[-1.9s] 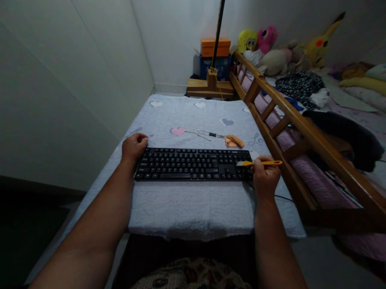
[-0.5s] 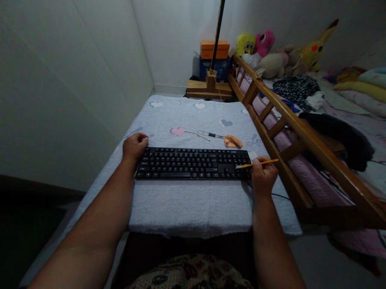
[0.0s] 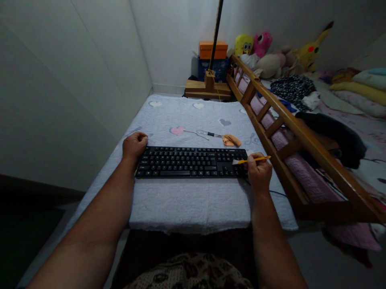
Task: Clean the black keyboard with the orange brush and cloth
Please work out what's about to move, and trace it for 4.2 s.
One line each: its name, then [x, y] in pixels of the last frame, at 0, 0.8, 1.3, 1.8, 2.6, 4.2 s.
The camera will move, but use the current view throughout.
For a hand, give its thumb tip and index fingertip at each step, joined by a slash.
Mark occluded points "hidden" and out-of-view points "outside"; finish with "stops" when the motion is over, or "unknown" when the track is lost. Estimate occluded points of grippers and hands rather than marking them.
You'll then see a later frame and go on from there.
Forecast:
orange brush: [252, 160] [260, 167] [252, 155] [256, 157] [261, 165] hidden
right hand: [249, 156]/[248, 161] [257, 162]/[255, 168] [249, 153]/[248, 155] [252, 154]/[251, 157] [257, 161]/[256, 166] unknown

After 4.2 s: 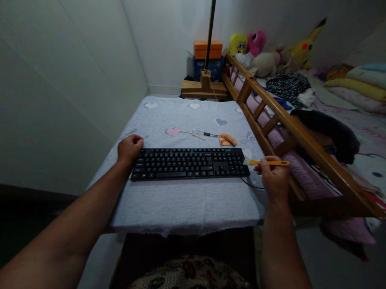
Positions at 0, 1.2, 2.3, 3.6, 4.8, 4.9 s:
orange brush: hidden [256, 158] [265, 159] [272, 167] [258, 153] [260, 156]

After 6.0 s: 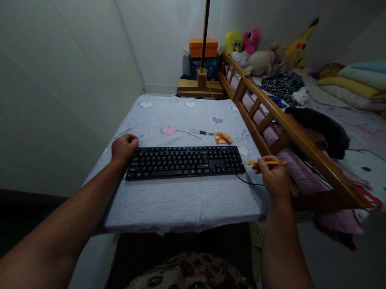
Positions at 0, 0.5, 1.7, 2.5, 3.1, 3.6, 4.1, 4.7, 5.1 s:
orange brush: [264, 162] [264, 161] [266, 168] [247, 150] [255, 164] [257, 165] [259, 167] [244, 150] [245, 155]
right hand: [258, 157]/[260, 162] [258, 155]/[260, 161] [259, 162]/[261, 169] [243, 146]/[244, 151] [248, 159]/[250, 167] [251, 160]/[253, 167] [252, 161]/[255, 169] [239, 147]/[240, 151] [240, 151]/[242, 157]

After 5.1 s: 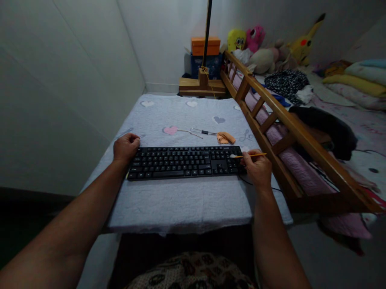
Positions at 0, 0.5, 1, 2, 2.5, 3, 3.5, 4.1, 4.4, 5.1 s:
orange brush: [249, 156] [254, 166] [256, 168] [242, 152] [250, 166] [257, 170] [258, 168] [272, 167] [260, 168] [264, 167]
right hand: [243, 151]/[245, 158] [248, 160]/[250, 169] [250, 162]/[252, 169] [237, 147]/[239, 153] [243, 160]/[246, 168] [250, 164]/[252, 170] [253, 163]/[254, 168] [265, 162]/[266, 166] [255, 163]/[257, 168] [259, 162]/[260, 167]

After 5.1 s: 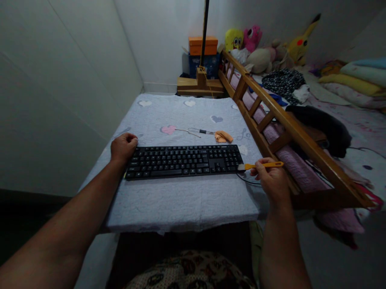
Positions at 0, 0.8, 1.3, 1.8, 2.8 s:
orange brush: [261, 165] [254, 148] [258, 158] [265, 165] [254, 146]
right hand: [256, 160]/[257, 165] [247, 142]/[250, 148] [251, 153]/[253, 159] [258, 158]/[260, 166] [250, 140]/[250, 146]

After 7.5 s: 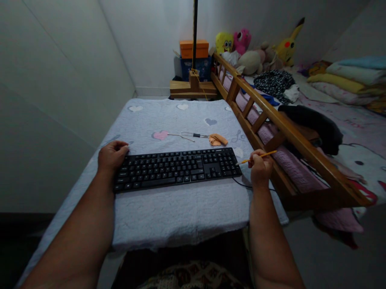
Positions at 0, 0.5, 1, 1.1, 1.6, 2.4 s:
orange brush: [256, 158] [257, 159] [258, 157] [258, 156] [250, 150] [250, 156]

